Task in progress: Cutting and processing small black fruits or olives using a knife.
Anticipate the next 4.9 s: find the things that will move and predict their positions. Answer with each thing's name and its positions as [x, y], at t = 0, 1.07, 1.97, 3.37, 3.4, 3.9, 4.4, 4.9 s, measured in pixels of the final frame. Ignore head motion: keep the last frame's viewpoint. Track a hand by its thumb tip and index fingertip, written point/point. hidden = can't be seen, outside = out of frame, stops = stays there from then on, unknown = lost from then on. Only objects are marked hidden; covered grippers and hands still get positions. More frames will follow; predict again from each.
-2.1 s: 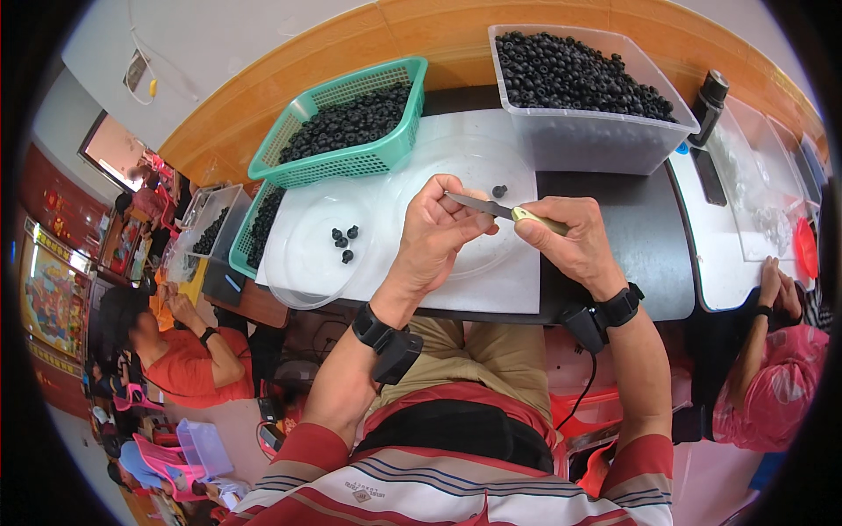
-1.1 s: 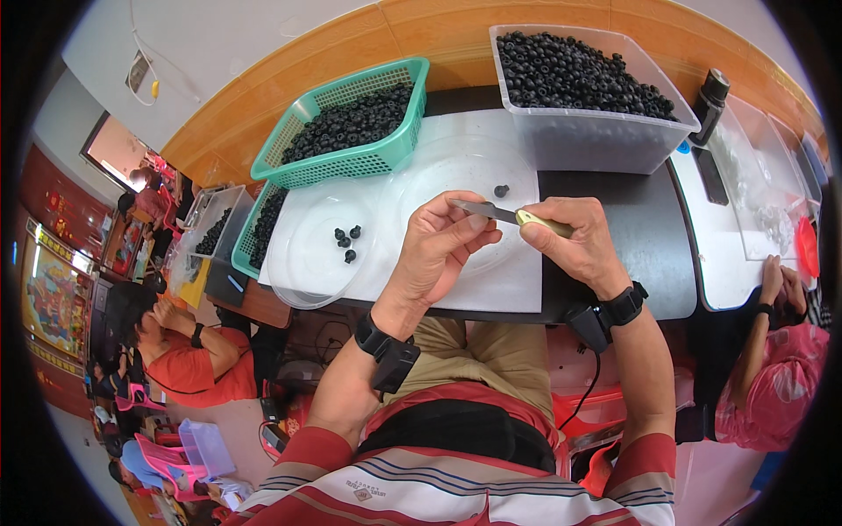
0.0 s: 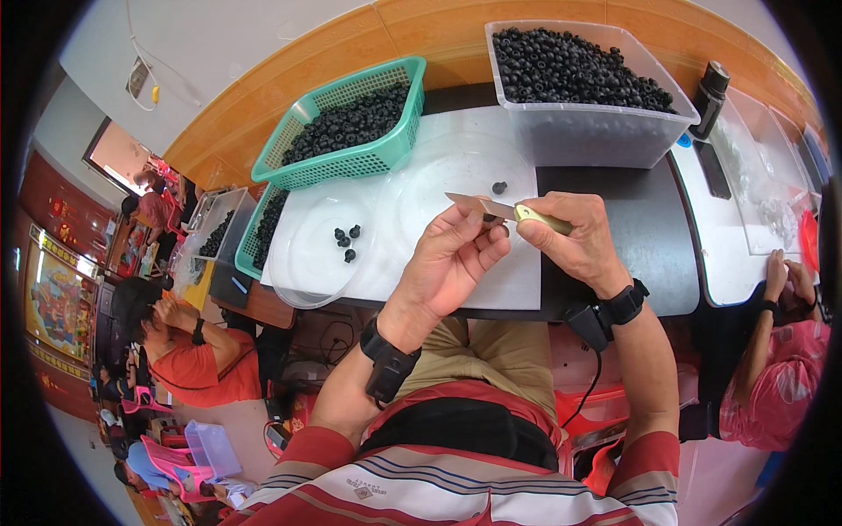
knife with pale yellow handle: [516, 212] [517, 200] [532, 186] [506, 158] [503, 161] [491, 187] [496, 190] [509, 170]
small black fruit: [488, 217] [483, 216] [355, 232] stops
small black fruit: [499, 187] [499, 187] [499, 187] [476, 191] [469, 189] [452, 174] [455, 178] [450, 190]
left hand: [470, 213]/[485, 198] [466, 219]/[477, 211] [450, 210]/[444, 198] [468, 199]/[472, 190] [462, 195]/[468, 187] [436, 179]/[450, 172] [440, 187]/[454, 174] [436, 194]/[450, 182]
right hand: [519, 228]/[522, 212] [521, 214]/[525, 203] [539, 199]/[539, 200] [510, 171]/[516, 175] [505, 171]/[512, 174] [490, 199]/[496, 188] [493, 205]/[502, 190] [508, 182]/[513, 176]

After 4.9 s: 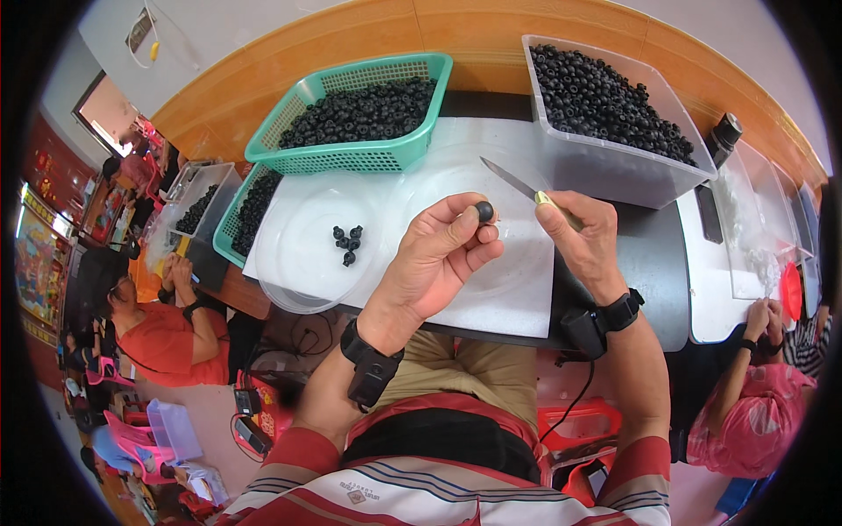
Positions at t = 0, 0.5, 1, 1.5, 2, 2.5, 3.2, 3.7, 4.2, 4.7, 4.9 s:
knife with pale yellow handle: [537, 196] [547, 190] [551, 185] [549, 187] [544, 191] [542, 191] [541, 192] [538, 195] [538, 193] [535, 196] [531, 200]
small black fruit: [483, 212] [386, 230] [338, 204] [338, 204] [338, 204] [329, 206] hidden hidden hidden hidden hidden
smaller clear plastic bowl: [318, 243] [318, 243] [318, 243] [318, 243] [322, 238] [313, 244] [294, 81] [338, 51] [286, 69] [318, 239] [317, 246]
left hand: [466, 213]/[481, 202] [383, 242]/[380, 228] [338, 253]/[336, 243] [350, 276]/[340, 266] [290, 286]/[258, 281] [263, 300]/[247, 269] [241, 114]/[221, 95] [297, 86]/[297, 49] [238, 129]/[209, 109] [268, 286]/[247, 265] [270, 283]/[252, 269]
right hand: [537, 209]/[538, 201] [549, 204]/[549, 196] [555, 197]/[556, 191] [549, 198]/[555, 192] [546, 202]/[554, 197] [542, 203]/[551, 197] [541, 204]/[550, 200] [541, 208]/[547, 202] [540, 206]/[547, 202] [537, 208]/[544, 203] [532, 211]/[541, 202]

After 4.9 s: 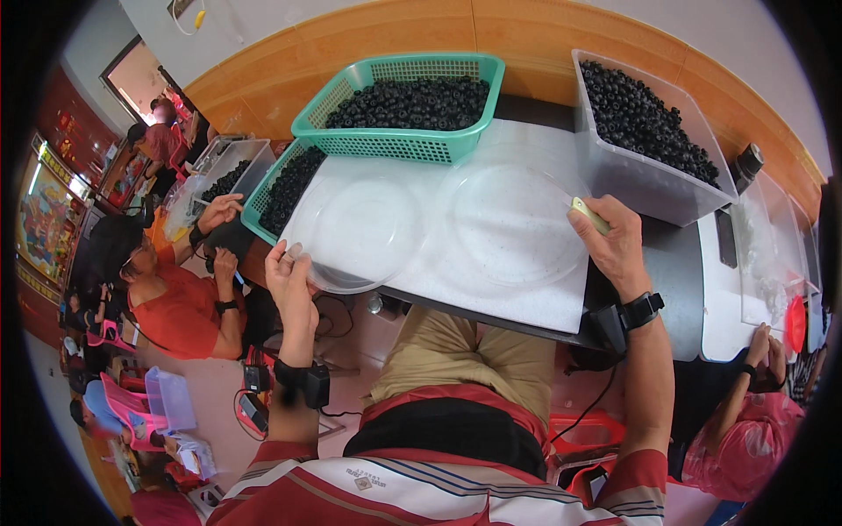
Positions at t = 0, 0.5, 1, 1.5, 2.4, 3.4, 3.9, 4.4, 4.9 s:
knife with pale yellow handle: [575, 203] [557, 212] [551, 218] [555, 234] [627, 267] [624, 276] stops
larger clear plastic bowl: [509, 225] [509, 225] [509, 225] [509, 225] [509, 225] [509, 225] [522, 203] [540, 201] [540, 211]
left hand: [305, 258]/[287, 242] [309, 261]/[292, 243] [304, 267]/[294, 252] [313, 261]/[305, 246] [462, 301]/[468, 275] [483, 320]/[469, 292] [479, 290]/[471, 246] [481, 266]/[479, 239] [482, 276]/[477, 251]
right hand: [574, 214]/[581, 207] [565, 225]/[575, 206] [568, 229]/[575, 213] [572, 245]/[577, 234] [639, 281]/[645, 273] [579, 292]/[581, 293] [594, 295]/[595, 281] [668, 81]/[676, 82] [597, 75]/[600, 66]

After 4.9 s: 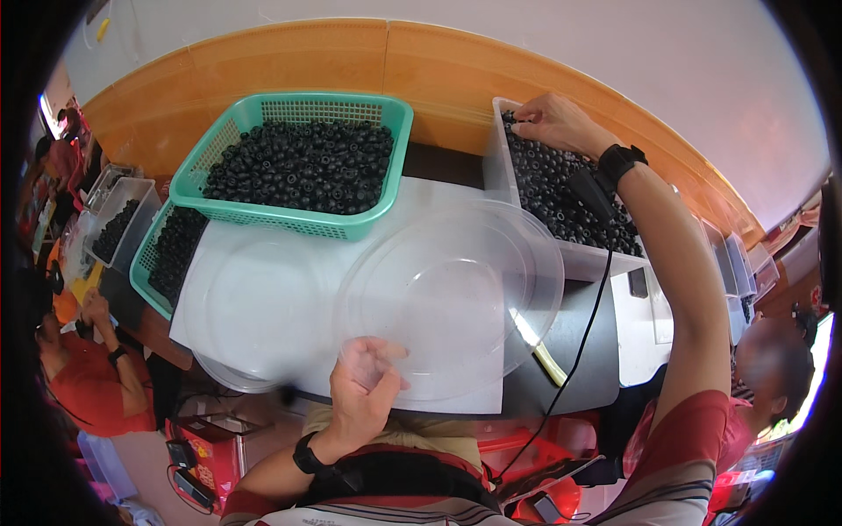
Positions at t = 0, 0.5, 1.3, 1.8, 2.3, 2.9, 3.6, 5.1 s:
larger clear plastic bowl: [450, 300] [457, 306] [457, 309] [459, 319] [457, 312] [466, 178] [584, 142] [555, 135]
left hand: [393, 371]/[384, 345] [395, 379]/[385, 352] [395, 376]/[385, 348] [395, 380]/[386, 353] [389, 378]/[383, 351] [394, 292]/[381, 252] [529, 168]/[540, 138] [542, 182]/[524, 155]
right hand: [518, 131]/[521, 117] [503, 138]/[499, 127] [548, 195]/[546, 186] [540, 149]/[547, 130] [549, 173]/[552, 166] [597, 186]/[597, 168] [595, 225]/[606, 192] [555, 176]/[562, 150]

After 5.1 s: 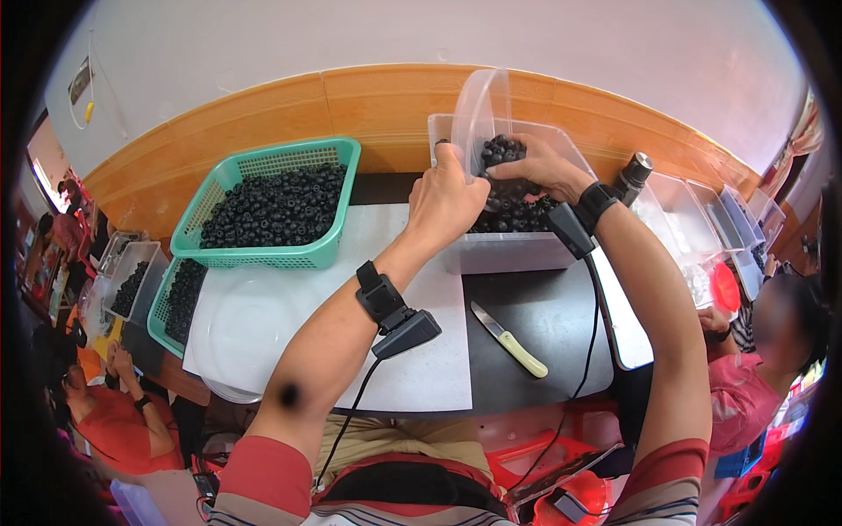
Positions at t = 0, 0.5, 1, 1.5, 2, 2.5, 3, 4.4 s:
larger clear plastic bowl: [483, 135] [469, 132] [464, 143] [440, 163] [373, 322] [375, 350] [378, 331] [380, 321]
handful of black fruits: [501, 155] [497, 150] [493, 154] [480, 175] [409, 332] [402, 358] [407, 339] [405, 323]
left hand: [472, 182]/[454, 162] [460, 156]/[457, 158] [439, 163]/[447, 170] [392, 206]/[402, 202] [316, 383]/[321, 364] [327, 400]/[332, 385] [334, 368]/[347, 361] [298, 383]/[299, 364]
right hand: [489, 173]/[500, 148] [476, 143]/[486, 117] [479, 119]/[483, 99] [552, 134]/[554, 135] [536, 310]/[539, 304] [521, 331]/[528, 323] [515, 339]/[523, 326] [516, 346]/[523, 333]

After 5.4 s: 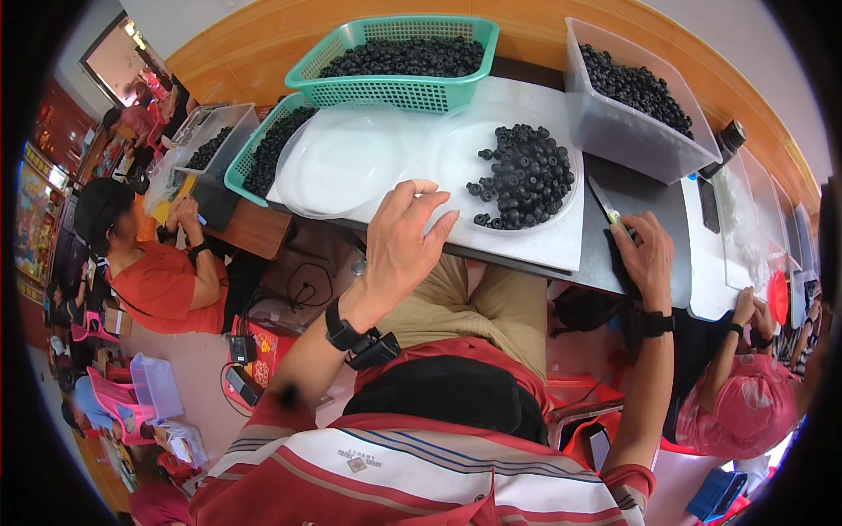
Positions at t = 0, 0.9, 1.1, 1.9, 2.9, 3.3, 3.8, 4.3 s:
left hand: [450, 218]/[443, 196] [494, 194]/[494, 179] [505, 196]/[506, 181] [500, 195]/[504, 178] [490, 215]/[495, 200] [490, 217]/[496, 202] [502, 184]/[507, 174] [515, 174]/[515, 162]

